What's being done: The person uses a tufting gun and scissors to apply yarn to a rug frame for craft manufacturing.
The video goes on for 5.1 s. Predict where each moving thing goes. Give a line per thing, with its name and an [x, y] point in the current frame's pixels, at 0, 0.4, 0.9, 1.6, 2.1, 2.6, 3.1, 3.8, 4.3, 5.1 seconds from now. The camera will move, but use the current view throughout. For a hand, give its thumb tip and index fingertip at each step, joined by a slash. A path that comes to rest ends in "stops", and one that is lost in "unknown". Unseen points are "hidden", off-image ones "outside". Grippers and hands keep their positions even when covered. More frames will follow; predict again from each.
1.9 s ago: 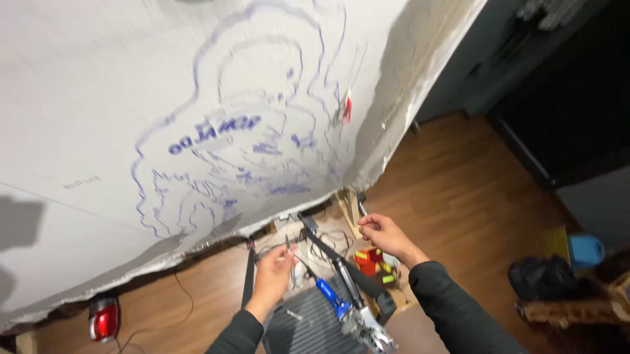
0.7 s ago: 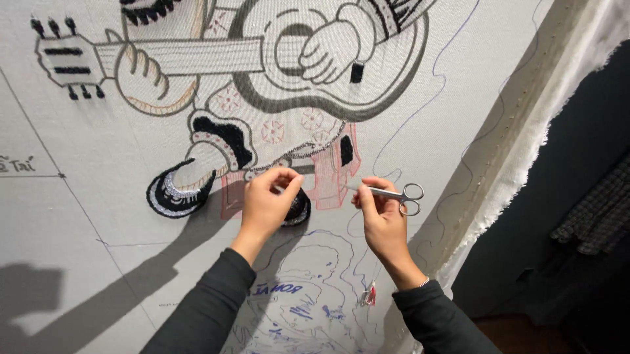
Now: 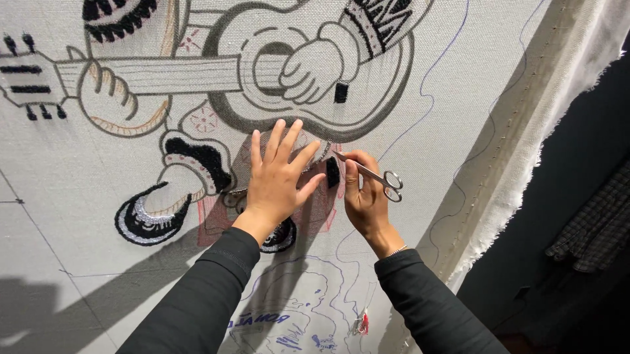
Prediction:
small silver scissors: [372, 175] [361, 169] [354, 164] [353, 165] [363, 166] [352, 170] [360, 169] [353, 171] [356, 170] [361, 170]
left hand: [322, 177]/[318, 143] [321, 177]/[318, 138] [321, 179]/[319, 141] [318, 179]/[319, 140] [316, 178]/[321, 142] [317, 179]/[321, 142] [312, 181]/[321, 142] [310, 183]/[322, 143] stops
right hand: [347, 163]/[345, 156] [340, 161]/[340, 151] [333, 154]/[335, 145] [331, 153]/[334, 144] [338, 156]/[339, 146] [330, 154]/[330, 145] [335, 156]/[335, 148] [330, 156]/[329, 146] [333, 158]/[330, 150] [334, 158]/[334, 149]

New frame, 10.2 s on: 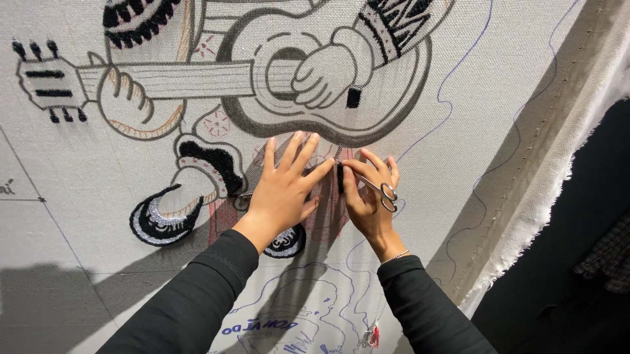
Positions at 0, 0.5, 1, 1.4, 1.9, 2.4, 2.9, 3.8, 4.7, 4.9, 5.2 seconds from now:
small silver scissors: [373, 186] [367, 181] [371, 183] [374, 187] [366, 185] [370, 186] [372, 186] [371, 186] [362, 201] [360, 200] [357, 197]
left hand: [317, 201]/[332, 158] [313, 203]/[328, 158] [314, 203]/[329, 159] [313, 200]/[327, 159] [313, 201]/[328, 159] [315, 198]/[331, 158] [315, 194]/[332, 155] [314, 194]/[331, 153] [301, 194]/[316, 161] [300, 194]/[315, 163] [299, 196]/[314, 168]
right hand: [345, 171]/[345, 164] [342, 169]/[341, 160] [344, 171]/[342, 165] [346, 174]/[344, 167] [340, 171]/[340, 163] [344, 173]/[344, 165] [346, 172]/[346, 163] [344, 171]/[345, 162] [335, 187]/[336, 179] [332, 186]/[333, 178] [330, 184]/[332, 178]

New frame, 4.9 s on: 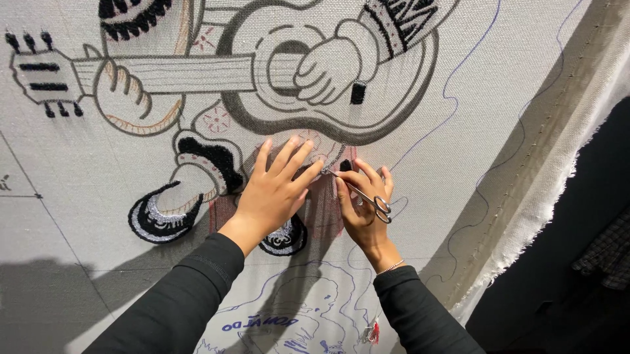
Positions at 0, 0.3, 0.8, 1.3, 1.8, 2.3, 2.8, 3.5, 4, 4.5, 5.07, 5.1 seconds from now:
small silver scissors: [366, 198] [363, 194] [364, 196] [356, 193] [356, 189] [362, 193] [357, 191] [358, 191] [358, 189] [368, 194] stops

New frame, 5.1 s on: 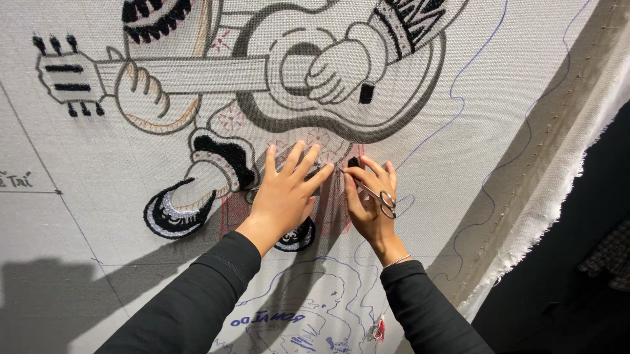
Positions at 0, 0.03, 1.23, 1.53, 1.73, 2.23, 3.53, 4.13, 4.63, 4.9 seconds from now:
small silver scissors: [373, 194] [372, 194] [367, 195] stops

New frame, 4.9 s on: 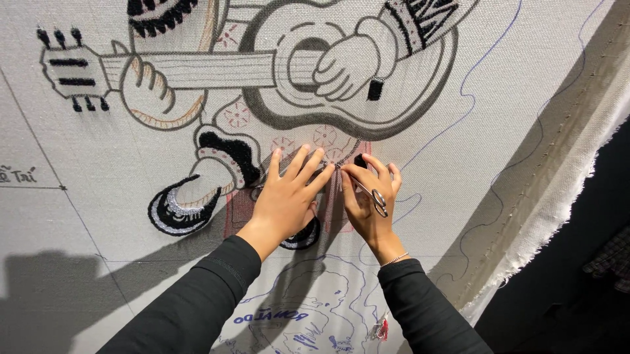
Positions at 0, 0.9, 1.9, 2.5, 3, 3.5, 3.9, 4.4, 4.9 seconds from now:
small silver scissors: [368, 192] [373, 190] [369, 187] [373, 188] [380, 190] [382, 191] [376, 188] [381, 191] [381, 193]

